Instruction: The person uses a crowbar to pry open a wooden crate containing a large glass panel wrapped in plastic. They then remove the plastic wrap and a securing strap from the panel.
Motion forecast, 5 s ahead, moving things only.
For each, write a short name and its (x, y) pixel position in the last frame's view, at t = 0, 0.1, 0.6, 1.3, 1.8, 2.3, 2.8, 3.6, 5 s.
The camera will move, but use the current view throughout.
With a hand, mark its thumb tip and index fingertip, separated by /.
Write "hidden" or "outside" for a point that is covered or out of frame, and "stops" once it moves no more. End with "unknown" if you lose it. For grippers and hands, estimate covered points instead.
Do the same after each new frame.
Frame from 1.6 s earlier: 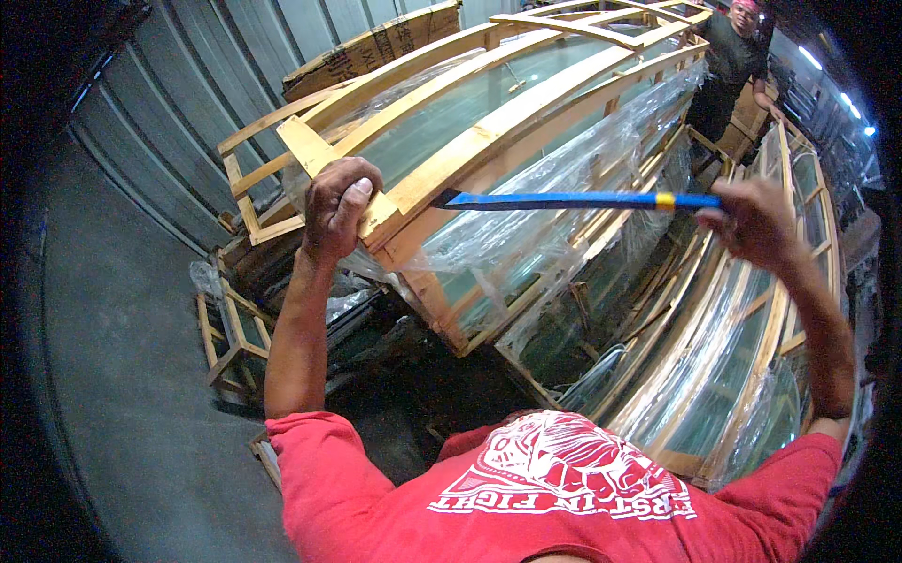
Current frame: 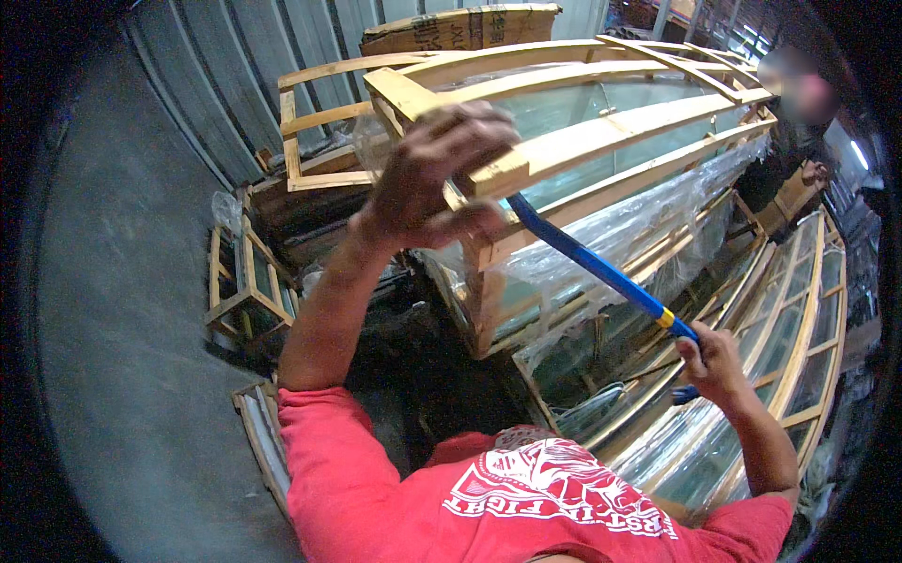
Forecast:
blue crowbar: (627, 289) (636, 283) (620, 291) (713, 299) (695, 259) (774, 177) (701, 150) (612, 87) (579, 38)
slatted wooden crate lid: (571, 77) (577, 69) outside outside outside outside outside outside outside
left hand: (500, 207)/(495, 131) (526, 208)/(510, 146) outside outside outside (335, 3)/(356, 3) outside outside outside
right hand: (675, 339)/(693, 349) (686, 334)/(708, 343) (680, 335)/(708, 345) (687, 381)/(678, 408) (676, 322)/(659, 350) (696, 261)/(682, 268) (659, 231)/(671, 267) (662, 114)/(699, 129) (623, 21)/(670, 24)

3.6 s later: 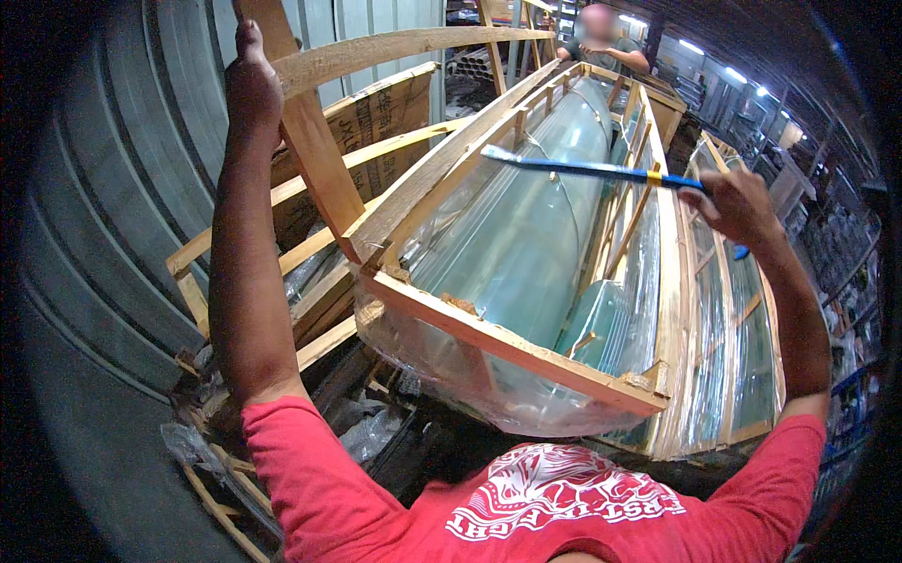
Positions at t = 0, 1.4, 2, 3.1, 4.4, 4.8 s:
blue crowbar: (620, 173) (582, 127) (569, 130) (573, 184) (571, 194) (558, 183)
slatted wooden crate lid: (416, 38) (418, 40) (405, 49) (434, 33) (458, 30) (445, 32)
left hand: (242, 26)/(270, 42) (237, 31)/(245, 34) (221, 57)/(274, 43) outside/(297, 6) outside/(321, 3) outside/(308, 0)
right hand: (685, 197)/(711, 198) (644, 110)/(684, 108) (632, 112)/(678, 102) (632, 205)/(663, 201) (621, 217)/(655, 224) (611, 204)/(647, 214)

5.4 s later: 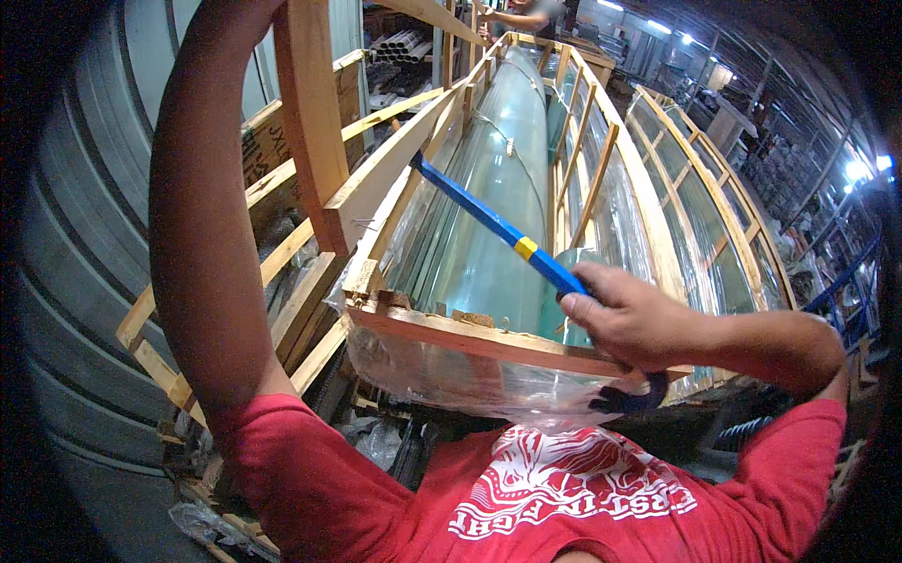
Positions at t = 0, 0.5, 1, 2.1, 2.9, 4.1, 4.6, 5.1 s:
blue crowbar: (510, 235) (556, 170) (551, 139) (571, 158) (663, 151) (814, 252) (864, 324) (857, 422)
slatted wooden crate lid: (395, 14) (390, 13) (380, 13) (403, 5) (351, 36) (376, 148) stops
left hand: outside outside outside outside (175, 76)/(198, 67) unknown
right hand: (563, 305)/(576, 311) (610, 189)/(604, 193) (625, 154)/(619, 154) (608, 180)/(586, 162) (720, 245)/(713, 229) (793, 304)/(785, 296) (852, 348)/(856, 348) unknown

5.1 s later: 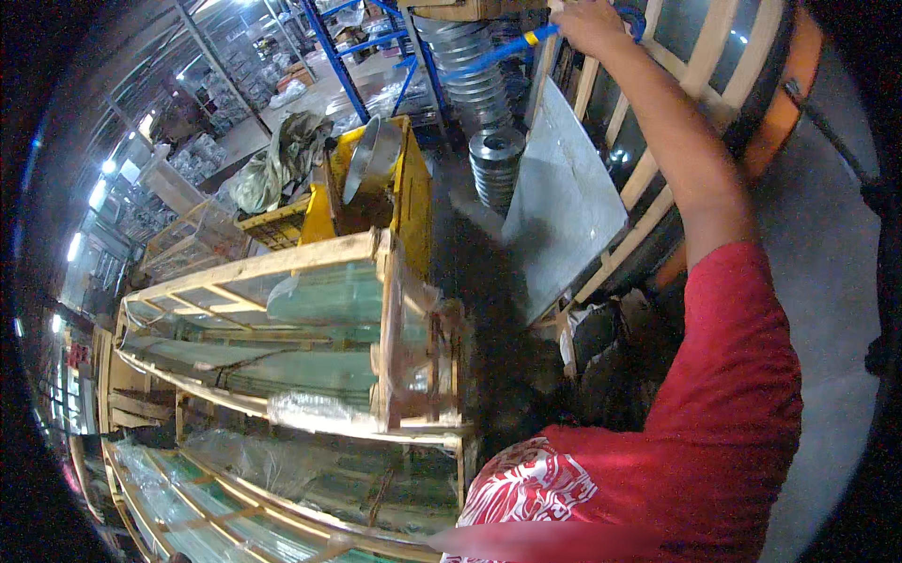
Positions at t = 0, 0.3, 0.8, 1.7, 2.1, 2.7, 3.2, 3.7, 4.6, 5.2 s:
blue crowbar: (519, 45) (593, 101) (598, 127) (536, 254) hidden hidden hidden hidden hidden hidden
right hand: (571, 30)/(568, 22) (604, 66)/(607, 69) (602, 83)/(597, 75) (335, 370)/(294, 360) (302, 322)/(279, 299) (275, 481)/(257, 470) outside outside outside outside/(194, 557)

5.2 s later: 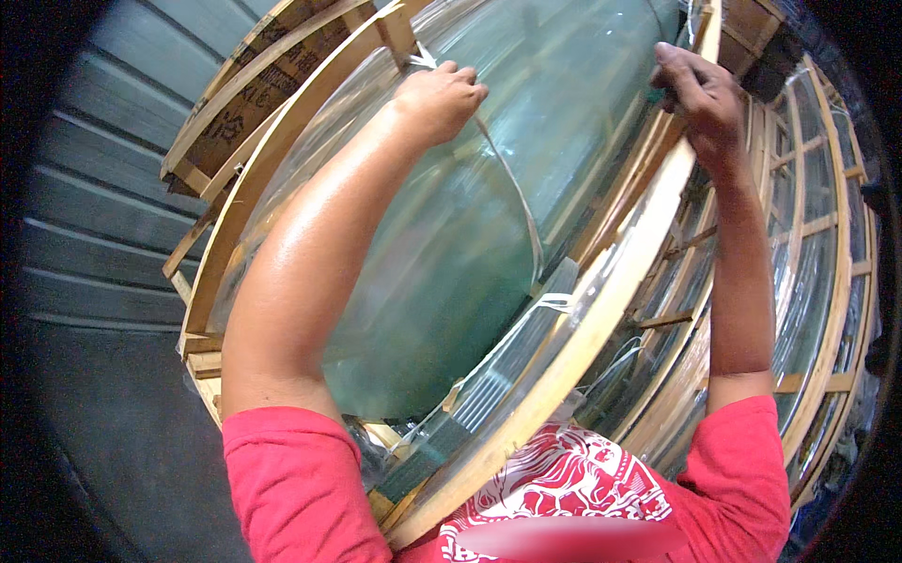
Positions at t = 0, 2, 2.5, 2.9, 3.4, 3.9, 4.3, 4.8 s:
small wooden peg: (472, 101) hidden hidden (480, 95) hidden hidden hidden (438, 94)
left hand: (451, 111)/(477, 90) (460, 104)/(486, 93) (465, 103)/(484, 93) (453, 126)/(469, 111) (464, 111)/(477, 96) (469, 114)/(481, 91) (461, 113)/(468, 103) (420, 96)/(429, 85)

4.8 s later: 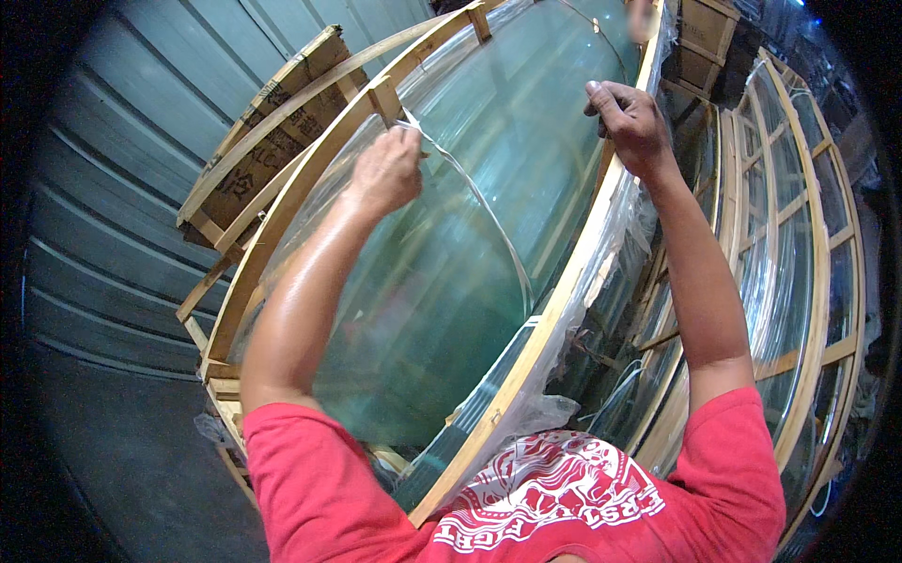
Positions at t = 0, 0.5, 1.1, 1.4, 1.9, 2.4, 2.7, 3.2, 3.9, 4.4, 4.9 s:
small wooden peg: (421, 152) (442, 195) (298, 324) (230, 400) (268, 494) (266, 498) (263, 500) (262, 504) stops
white securing strap: (482, 201) (482, 210) (478, 197) (478, 197) (476, 188) (473, 186) (473, 181) (476, 183) (481, 194) (487, 203) (487, 208)
left hand: (406, 155)/(414, 145) (443, 190)/(444, 180) (276, 161)/(261, 139) (238, 404)/(225, 395) (278, 472)/(274, 460) (273, 483)/(273, 466) (271, 486)/(272, 467) (269, 492)/(270, 468) (255, 494)/(255, 467) stops
right hand: (591, 83)/(593, 110) (592, 84)/(594, 111) (580, 104)/(596, 111) (513, 122)/(528, 120) (480, 176)/(487, 174) (481, 176)/(486, 173) (479, 171)/(487, 171) (475, 174)/(487, 170) (465, 164)/(476, 167) (465, 169)/(475, 172) (460, 169)/(468, 170)

